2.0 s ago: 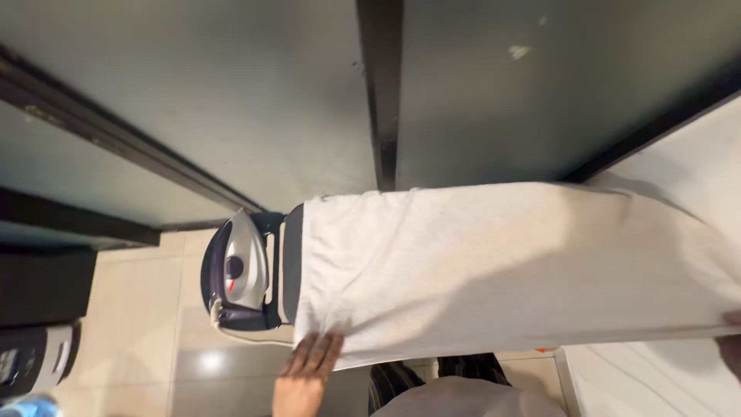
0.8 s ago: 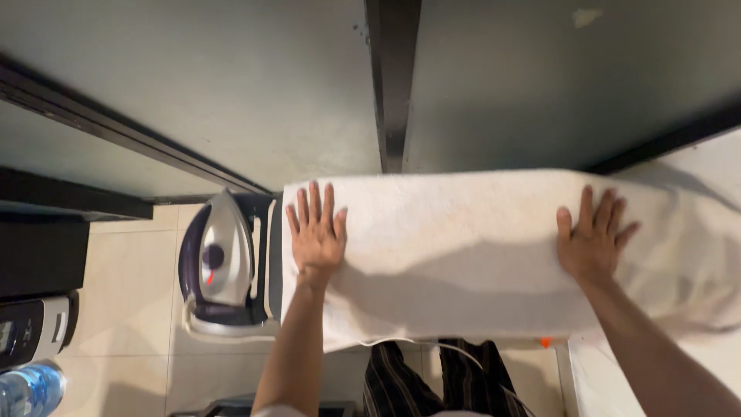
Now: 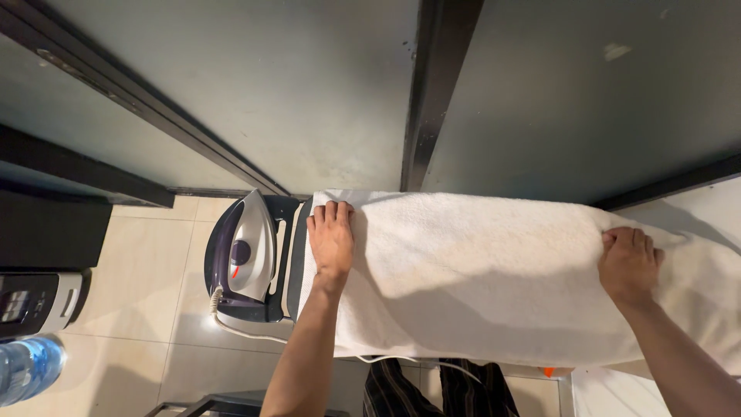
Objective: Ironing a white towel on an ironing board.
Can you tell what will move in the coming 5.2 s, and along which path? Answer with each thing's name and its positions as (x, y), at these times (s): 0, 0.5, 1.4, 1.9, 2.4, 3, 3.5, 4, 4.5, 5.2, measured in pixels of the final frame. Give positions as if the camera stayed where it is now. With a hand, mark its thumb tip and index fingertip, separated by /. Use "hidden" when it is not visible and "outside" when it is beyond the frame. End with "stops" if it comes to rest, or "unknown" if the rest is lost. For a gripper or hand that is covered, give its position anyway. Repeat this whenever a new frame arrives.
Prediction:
white towel: (498, 280) (499, 279) (492, 263) (465, 269) (494, 279) (483, 267) (487, 266) (494, 274) (488, 262) (488, 262)
left hand: (349, 213)/(349, 210) (368, 214)/(348, 190) (359, 241)/(340, 219) (361, 242)/(339, 218) (358, 246)/(336, 222) (348, 314)/(316, 286) (301, 315)/(281, 310) (292, 319)/(280, 317) outside outside
right hand: (608, 238)/(614, 243) (596, 252)/(609, 237) (660, 275)/(691, 266) outside outside (686, 312)/(717, 320) (443, 307)/(449, 285) (431, 305)/(434, 286) (394, 296)/(397, 281) (285, 398)/(275, 381)

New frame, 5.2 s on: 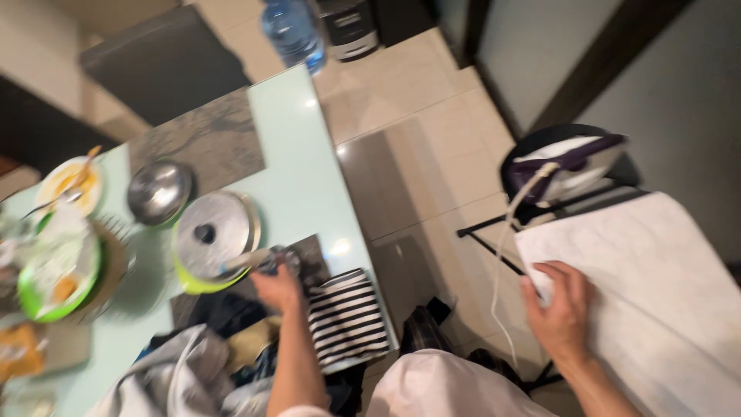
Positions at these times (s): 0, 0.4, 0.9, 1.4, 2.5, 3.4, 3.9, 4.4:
white and purple iron: (565, 166) (565, 166) (565, 166) (565, 166) (565, 166) (565, 166) (574, 178) (639, 229)
clear spray bottle with blue nozzle: (266, 262) (475, 230) outside outside (624, 405) (420, 253) (309, 253) hidden
left hand: (284, 257)/(257, 264) (476, 256)/(466, 234) outside (699, 338)/(689, 316) (532, 247)/(532, 247) (433, 269)/(421, 243) unknown
right hand: (525, 283)/(537, 269) (534, 281)/(562, 247) outside outside (617, 359)/(621, 360) (543, 248)/(566, 212) (597, 148)/(634, 164) (671, 221)/(694, 214)

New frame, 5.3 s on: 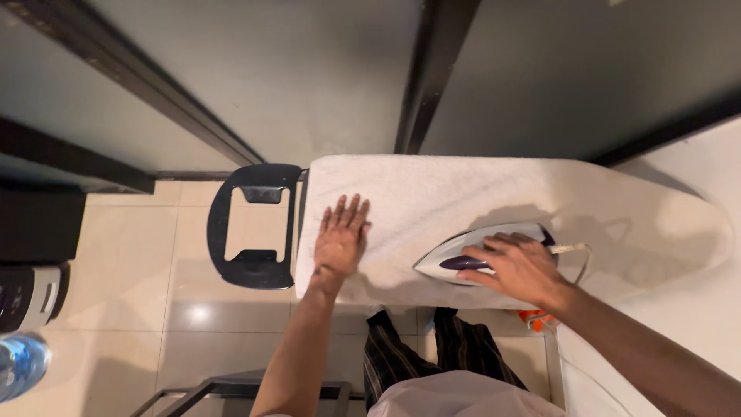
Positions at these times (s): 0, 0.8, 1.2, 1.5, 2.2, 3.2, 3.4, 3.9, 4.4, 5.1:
white towel: (498, 226) (498, 226) (504, 227) (501, 232) (486, 236) (488, 236) (489, 240) (496, 243) (482, 233) (457, 235)
white and purple iron: (486, 255) (469, 252) (443, 258) (425, 256) (380, 256) (381, 214) (399, 199) (492, 206) (420, 256) (360, 276)
left hand: (366, 224)/(366, 200) (345, 259)/(333, 236) (316, 269)/(296, 261) (305, 267)/(298, 272) (293, 268)/(290, 272) (295, 258)/(291, 260) (308, 231)/(300, 232) (335, 245)/(317, 229) (307, 288)/(302, 293) (290, 290)/(293, 298)
right hand: (464, 275)/(464, 249) (441, 261)/(451, 241) (418, 269)/(428, 248) (399, 268)/(408, 247) (347, 265)/(358, 241) (354, 214)/(366, 195) (367, 195)/(383, 178) (463, 198)/(477, 186) (391, 268)/(401, 248) (327, 291)/(339, 267)

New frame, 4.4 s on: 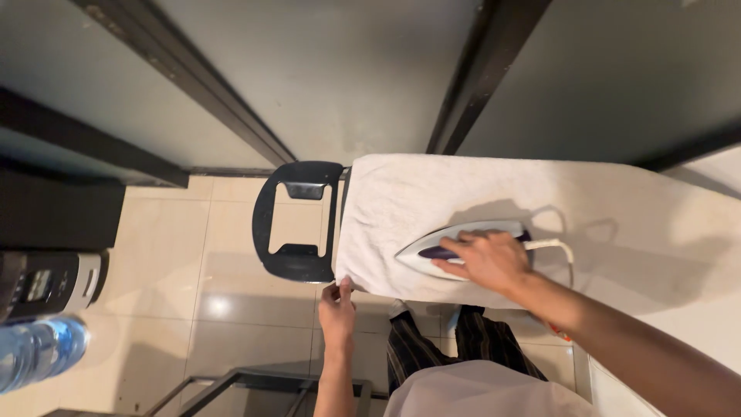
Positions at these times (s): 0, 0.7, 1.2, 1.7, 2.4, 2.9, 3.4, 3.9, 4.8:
white towel: (527, 229) (504, 230) (504, 236) (509, 236) (515, 235) (517, 234) (539, 234) (536, 237) (547, 239)
white and purple iron: (463, 250) (400, 270) (396, 264) (405, 252) (410, 207) (412, 198) (526, 211) (620, 225) (560, 287)
left hand: (345, 279)/(339, 285) (330, 280)/(332, 288) (328, 281)/(330, 288) (327, 285)/(329, 291) (337, 262)/(331, 260) (337, 265)/(331, 264) (414, 264)/(399, 233) (490, 306)/(489, 304) (443, 308)/(450, 318)
right hand: (436, 261)/(445, 241) (372, 281)/(383, 258) (368, 278)/(379, 255) (375, 259)/(385, 236) (381, 202)/(397, 183) (384, 194)/(398, 176) (503, 199)/(521, 183) (598, 216)/(615, 201) (544, 307)/(531, 285)

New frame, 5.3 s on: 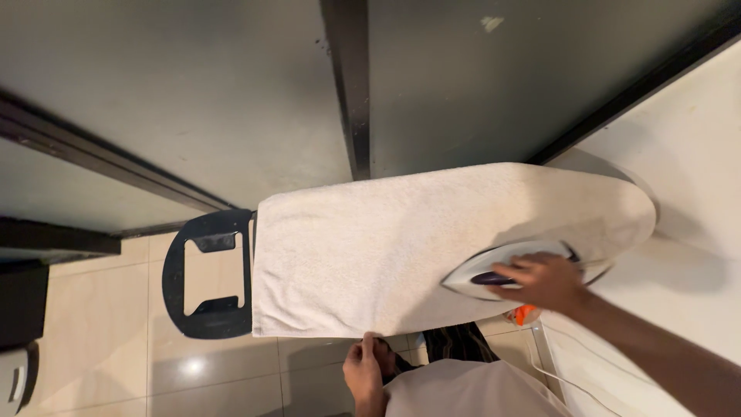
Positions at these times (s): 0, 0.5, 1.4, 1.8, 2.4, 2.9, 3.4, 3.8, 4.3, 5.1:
white and purple iron: (512, 271) (518, 265) (537, 199) (579, 259) (641, 210) (653, 214) (584, 198) (570, 196) (559, 177) (623, 242)
left hand: (369, 334)/(379, 347) (438, 278)/(420, 243) (431, 278)/(411, 245) (428, 276)/(412, 243) (427, 276)/(410, 244) (427, 277)/(410, 244) (428, 276)/(410, 244) (426, 275)/(408, 243) (427, 278)/(408, 245) (400, 269)/(385, 236)
right hand: (493, 291)/(497, 267) (495, 277)/(508, 258) (515, 200)/(528, 183) (562, 284)/(567, 261) (631, 184)/(655, 189) (646, 188)/(671, 196) (563, 188)/(583, 177) (547, 198)/(559, 182) (532, 171)/(550, 163) (602, 263)/(614, 243)

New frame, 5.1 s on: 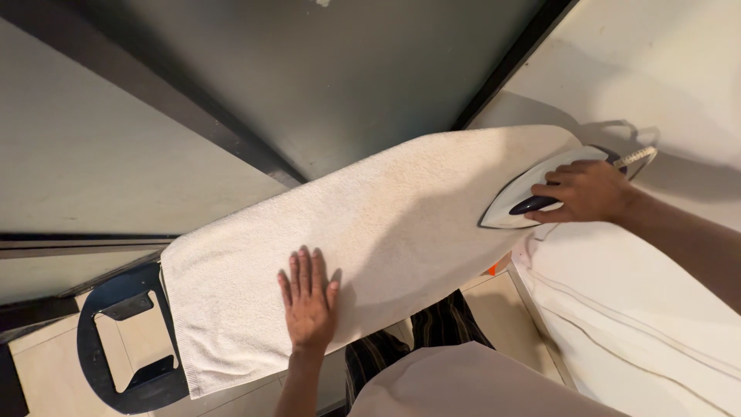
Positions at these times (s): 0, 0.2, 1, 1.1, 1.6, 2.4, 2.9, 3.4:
white and purple iron: (546, 191) (501, 212) (439, 248) (436, 247) (370, 258) (508, 190) (422, 242) (149, 361)
left hand: (336, 280)/(313, 250) (318, 286)/(295, 258) (300, 306)/(269, 283) (298, 307)/(266, 286) (277, 318)/(252, 299) (336, 320)/(322, 292) (322, 367)/(309, 347) outside
right hand: (531, 217)/(539, 194) (485, 240)/(491, 217) (417, 278)/(426, 251) (415, 274)/(425, 250) (339, 275)/(352, 248) (481, 191)/(500, 171) (397, 242)/(415, 223) (131, 340)/(146, 344)

